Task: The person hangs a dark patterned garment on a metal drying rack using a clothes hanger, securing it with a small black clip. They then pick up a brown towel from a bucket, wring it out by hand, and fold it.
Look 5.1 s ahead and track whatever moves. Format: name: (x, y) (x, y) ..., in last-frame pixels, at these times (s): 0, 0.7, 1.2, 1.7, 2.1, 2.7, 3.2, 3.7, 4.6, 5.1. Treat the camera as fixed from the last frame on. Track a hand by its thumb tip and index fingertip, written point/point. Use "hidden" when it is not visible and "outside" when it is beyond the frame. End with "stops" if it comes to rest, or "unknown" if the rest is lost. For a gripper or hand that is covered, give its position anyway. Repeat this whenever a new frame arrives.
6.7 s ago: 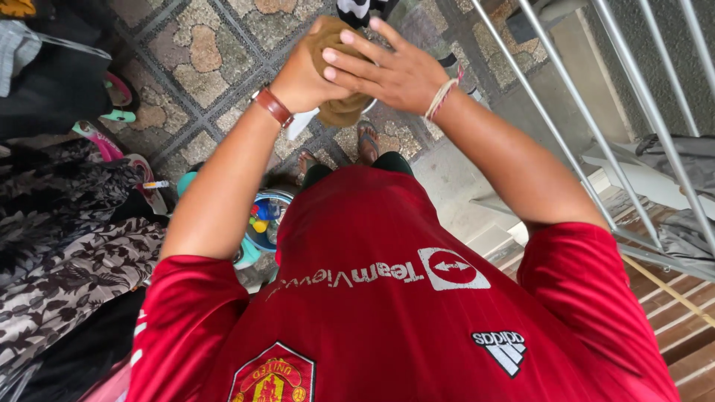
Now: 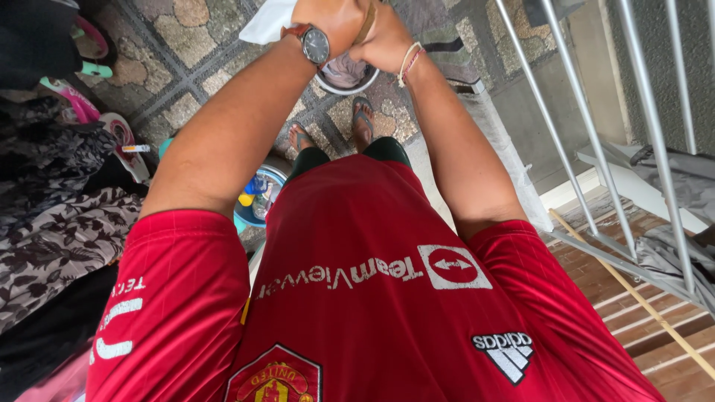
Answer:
brown garment with white lining: (360, 22) (366, 24) (351, 30) (311, 52) (309, 41) (309, 52) (307, 58) (327, 71) (353, 38) (357, 36)
right hand: (357, 54)/(362, 40) (355, 61)/(370, 52) (347, 54)/(360, 22) (340, 72)/(348, 31) (336, 93)/(347, 66) (311, 125)/(318, 101) (303, 95)/(340, 51) (324, 74)/(351, 48) (372, 31)/(353, 12) (376, 32)/(359, 11)

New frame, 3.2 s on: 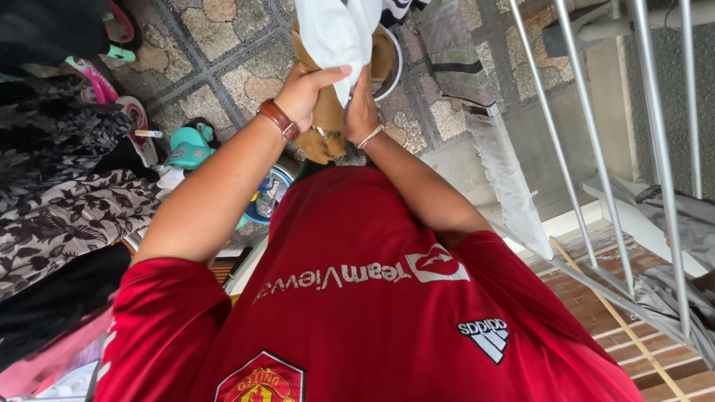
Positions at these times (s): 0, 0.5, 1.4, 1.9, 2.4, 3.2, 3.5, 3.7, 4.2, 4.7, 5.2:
brown garment with white lining: (333, 67) (352, 82) (380, 53) (382, 51) (388, 52) (402, 57) (400, 56) (393, 57) (378, 65) (355, 67) (362, 60)
left hand: (349, 72)/(351, 52) (369, 100)/(366, 90) (373, 89)/(364, 52) (367, 73)/(367, 64) (371, 63)/(379, 47) (390, 47)/(403, 28) (385, 46)/(405, 23) (382, 60)/(397, 31) (369, 87)/(369, 54) (336, 89)/(342, 55) (356, 80)/(346, 50)
right hand: (324, 102)/(365, 63) (347, 84)/(377, 63) (399, 48)/(383, 30) (401, 49)/(387, 28) (400, 54)/(398, 42) (403, 58)/(403, 49) (399, 59)/(401, 50) (397, 64)/(393, 45) (365, 142)/(363, 125) (334, 194)/(347, 148) (365, 136)/(374, 130)

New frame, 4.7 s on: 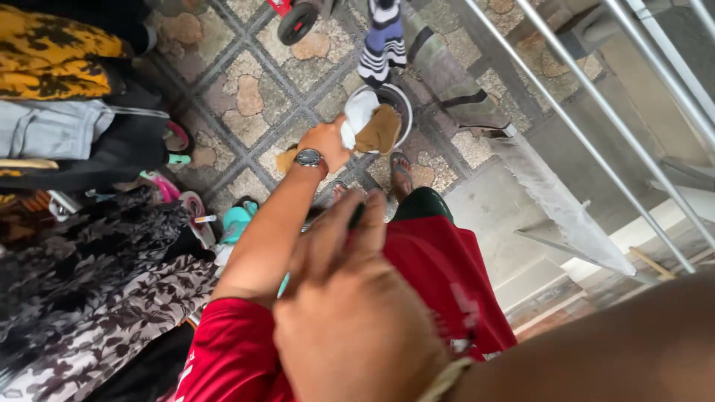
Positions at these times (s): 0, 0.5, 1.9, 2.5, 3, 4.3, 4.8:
brown garment with white lining: (357, 125) (359, 118) (363, 135) (360, 120) (383, 114) (366, 122) (366, 109)
left hand: (345, 147)/(344, 118) (357, 137)/(344, 114) (357, 164)/(350, 129) (365, 138)/(371, 113) (376, 140)/(379, 125) (364, 156)/(359, 123) (360, 132)/(352, 101)
right hand: (310, 246)/(313, 204) (372, 183)/(379, 177) (385, 143)/(375, 120) (394, 111)/(418, 92) (384, 135)/(421, 114) (399, 85)/(388, 83) (383, 103)/(382, 91)

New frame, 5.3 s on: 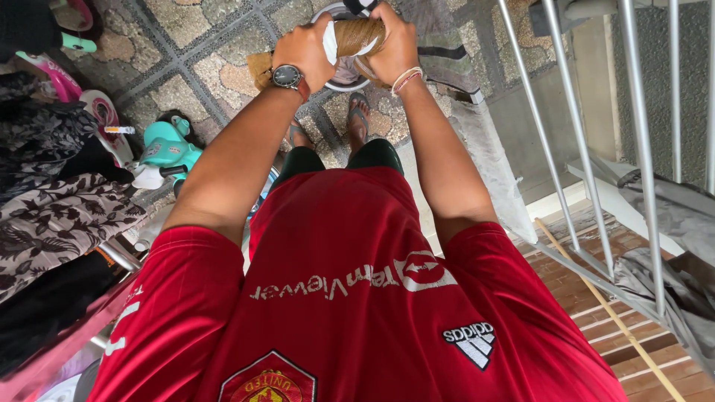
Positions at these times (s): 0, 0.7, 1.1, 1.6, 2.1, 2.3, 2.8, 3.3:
brown garment with white lining: (346, 38) (351, 36) (352, 34) (352, 38) (360, 43) (354, 44) (351, 52) (363, 59)
left hand: (335, 63)/(330, 21) (327, 57)/(330, 16) (336, 56)/(332, 14) (329, 57)/(331, 14) (354, 71)/(350, 19) (345, 70)/(341, 30) (356, 75)/(356, 36) (355, 86)/(366, 32)
right hand: (363, 39)/(371, 28) (358, 39)/(375, 35) (359, 42)/(377, 35) (355, 52)/(373, 37) (365, 44)/(386, 30) (362, 50)/(387, 26) (348, 71)/(363, 36) (354, 75)/(374, 42)

